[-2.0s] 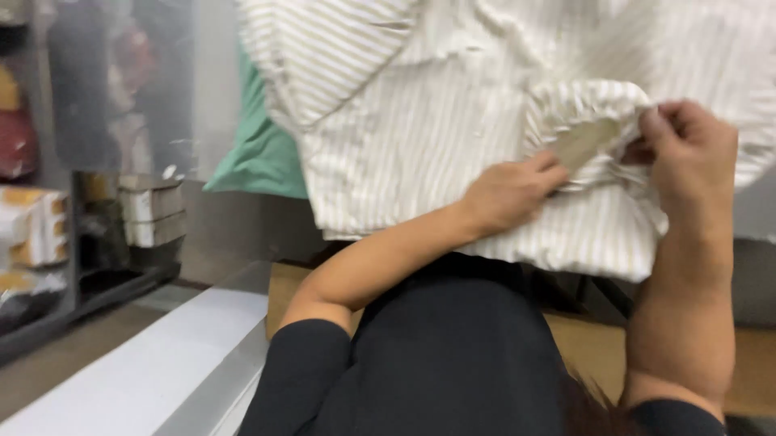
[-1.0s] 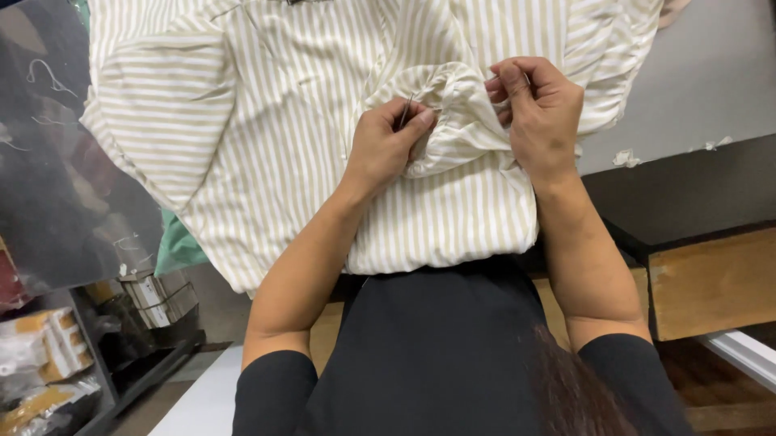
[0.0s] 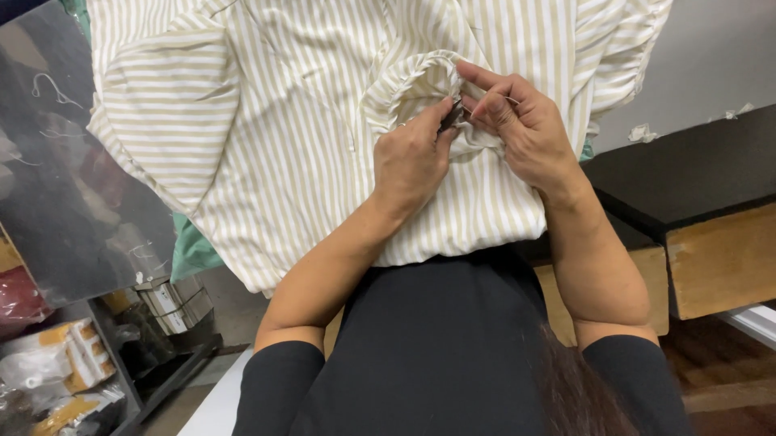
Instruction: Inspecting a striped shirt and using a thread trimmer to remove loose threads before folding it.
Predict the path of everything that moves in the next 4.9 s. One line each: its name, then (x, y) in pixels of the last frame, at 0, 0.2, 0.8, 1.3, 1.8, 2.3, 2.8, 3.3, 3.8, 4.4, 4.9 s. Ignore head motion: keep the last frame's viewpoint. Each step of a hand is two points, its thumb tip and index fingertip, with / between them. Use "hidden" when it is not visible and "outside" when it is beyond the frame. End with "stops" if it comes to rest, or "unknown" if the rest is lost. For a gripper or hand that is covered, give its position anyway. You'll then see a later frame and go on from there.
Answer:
beige and white striped shirt: (346, 121) (345, 118) (365, 98) (378, 97) (374, 103) (353, 109) (345, 110) (328, 114) (328, 116) (333, 112) (345, 109)
dark thread trimmer: (451, 115) (450, 113) (438, 113) (452, 121) (458, 113) (442, 61) (424, 86) (401, 79) (403, 61) (388, 53) (346, 53)
left hand: (455, 128)/(449, 102) (451, 125)/(447, 100) (480, 106)/(464, 77) (477, 126)/(482, 59) (490, 104)/(497, 60) (478, 56)/(471, 43) (459, 66)/(434, 1) (432, 47)/outside (439, 52)/(437, 50) (418, 34)/(417, 24) (375, 41)/(374, 37)
right hand: (490, 95)/(475, 112) (483, 101)/(471, 117) (622, 223)/(658, 197) (499, 110)/(515, 80) (512, 109)/(494, 81) (526, 90)/(515, 68) (463, 2)/outside outside outside (497, 22)/outside (589, 21)/outside

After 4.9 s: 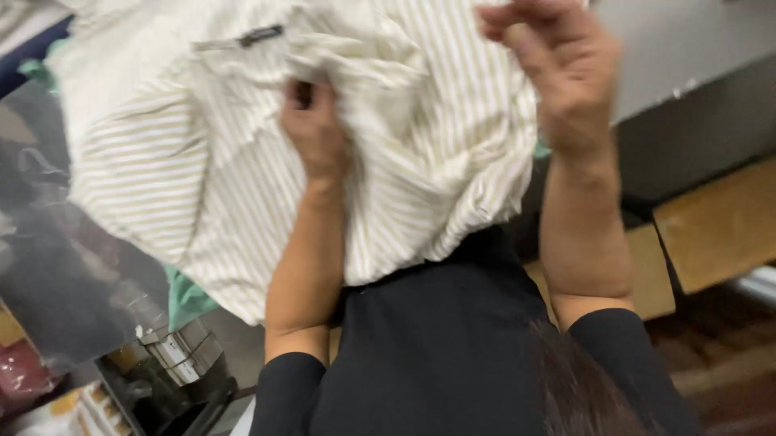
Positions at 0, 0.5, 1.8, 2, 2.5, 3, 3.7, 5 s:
beige and white striped shirt: (309, 145) (317, 141) (287, 155) (284, 162) (293, 158) (295, 151) (292, 146) (314, 145)
dark thread trimmer: (302, 94) (221, 96) (281, 109) (293, 101) (276, 53) (297, 85) hidden (409, 97)
left hand: (327, 80)/(325, 76) (229, 66)/(231, 66) (309, 69)/(254, 27) (323, 82)/(297, 24) (313, 24)/outside (298, 22)/(302, 22) (272, 52)/(310, 41) (453, 90)/(449, 89)
right hand: (502, 40)/(499, 12) (527, 203)/(530, 185) (475, 104)/(468, 75) (352, 60)/(367, 12) outside outside (462, 45)/(454, 45) (497, 103)/(514, 60)

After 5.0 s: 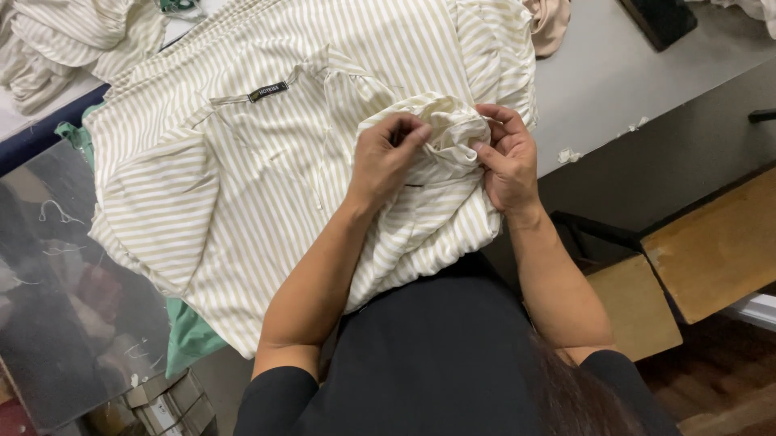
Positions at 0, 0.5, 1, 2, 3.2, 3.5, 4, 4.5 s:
beige and white striped shirt: (315, 182) (321, 200) (310, 190) (305, 183) (331, 173) stops
dark thread trimmer: (396, 137) (454, 131) (430, 153) (423, 150) (455, 144) (469, 148) (482, 144) (482, 139)
left hand: (433, 130)/(430, 130) (501, 129)/(495, 127) (463, 155)/(442, 145) (444, 159)/(431, 151) (467, 154)/(463, 114) (469, 157)/(476, 126) (464, 160)/(485, 135) (464, 161)/(485, 132)
right hand: (474, 142)/(484, 107) (476, 152)/(495, 110) (466, 136)/(472, 125) (517, 134)/(510, 144) (480, 136)/(481, 121) (497, 124)/(497, 124) (504, 129)/(503, 136) (504, 129)/(505, 138)

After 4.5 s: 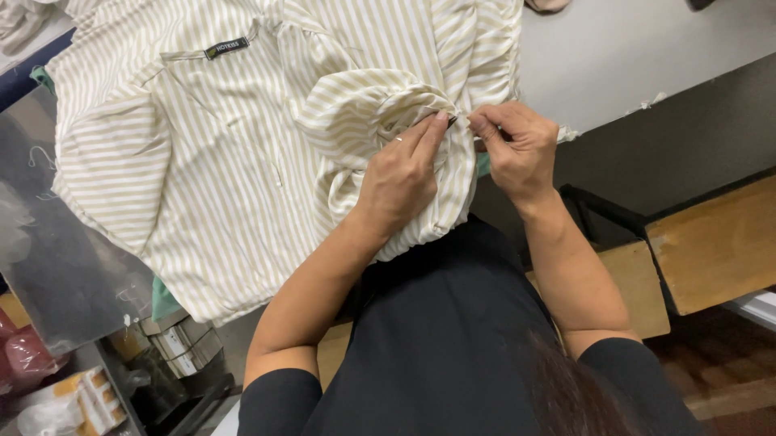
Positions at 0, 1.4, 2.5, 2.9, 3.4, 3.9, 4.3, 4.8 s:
dark thread trimmer: (446, 121) (404, 125) (411, 121) (446, 122) (459, 115) (457, 114) (444, 131) (424, 132)
left hand: (426, 144)/(450, 113) (416, 131)/(409, 93) (435, 115)/(430, 96) (445, 133)/(449, 103) (436, 132)/(456, 108) (439, 129)/(454, 106) (436, 139)/(442, 117) (443, 132)/(433, 89)
right hand: (470, 112)/(471, 121) (555, 191)/(560, 185) (464, 95)/(461, 105) (472, 95)/(470, 111) (471, 101)/(474, 115) (470, 107)/(473, 121) (498, 107)/(489, 126) (499, 135)/(504, 116)

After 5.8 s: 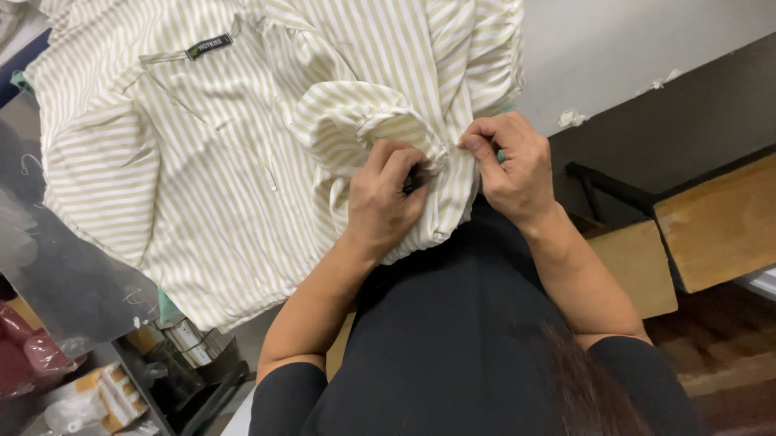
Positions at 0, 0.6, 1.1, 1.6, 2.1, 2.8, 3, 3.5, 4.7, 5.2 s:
beige and white striped shirt: (273, 151) (267, 161) (275, 159) (268, 158) (267, 157) (267, 152) (266, 153) (271, 150) (264, 166) (268, 160)
dark thread trimmer: (413, 178) (420, 184) (397, 160) (425, 156) (442, 155) (417, 150) (410, 149) (390, 145) (404, 162) (414, 167)
left hand: (426, 167)/(425, 160) (439, 192)/(429, 160) (415, 176)/(422, 150) (423, 169)/(425, 146) (421, 140)/(410, 137) (459, 154)/(439, 132) (454, 145)/(443, 130) (439, 162)/(414, 130) (432, 148)/(422, 139) (433, 157)/(423, 149)
right hand: (467, 130)/(465, 136) (455, 149)/(454, 151) (441, 168)/(440, 155) (444, 161)/(451, 154) (451, 157)/(459, 149) (448, 152)/(452, 149) (449, 149)/(451, 146) (533, 168)/(543, 155) (464, 125)/(465, 123) (491, 123)/(488, 126)

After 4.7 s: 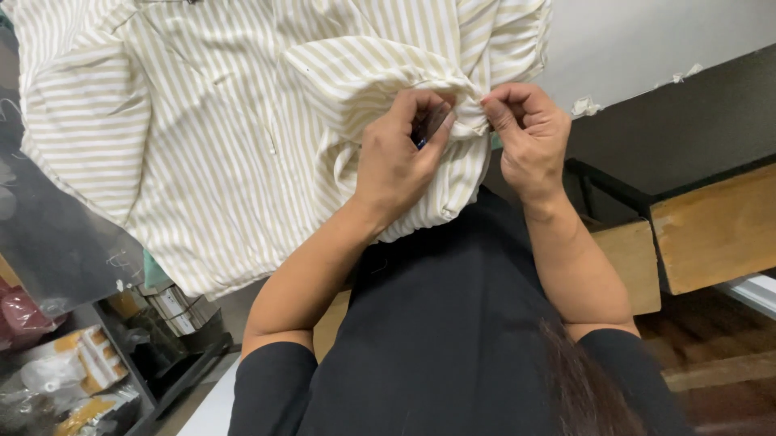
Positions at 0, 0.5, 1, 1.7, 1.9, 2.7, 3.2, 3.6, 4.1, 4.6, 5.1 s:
beige and white striped shirt: (273, 121) (277, 114) (271, 115) (277, 116) (279, 116) (271, 122) (260, 118) (268, 113) (270, 111) (269, 118) (244, 130)
dark thread trimmer: (422, 131) (431, 138) (434, 145) (471, 134) (483, 130) (407, 130) (440, 114) (457, 117) (470, 108) (391, 115) (409, 95)
left hand: (453, 117)/(444, 107) (451, 129)/(442, 119) (455, 133)/(452, 123) (471, 141)/(471, 113) (478, 139)/(479, 116) (449, 130)/(430, 104) (452, 118)/(452, 84) (456, 126)/(459, 97) (459, 126)/(466, 99) (415, 110)/(408, 70) (443, 85)/(429, 58)
right hand: (487, 97)/(488, 95) (518, 95)/(512, 99) (484, 98)/(490, 106) (520, 106)/(510, 116) (513, 115)/(504, 124) (573, 160)/(572, 143) (503, 77)/(488, 90) (496, 96)/(483, 102) (490, 98)/(481, 107) (507, 91)/(485, 95) (466, 105)/(458, 103)

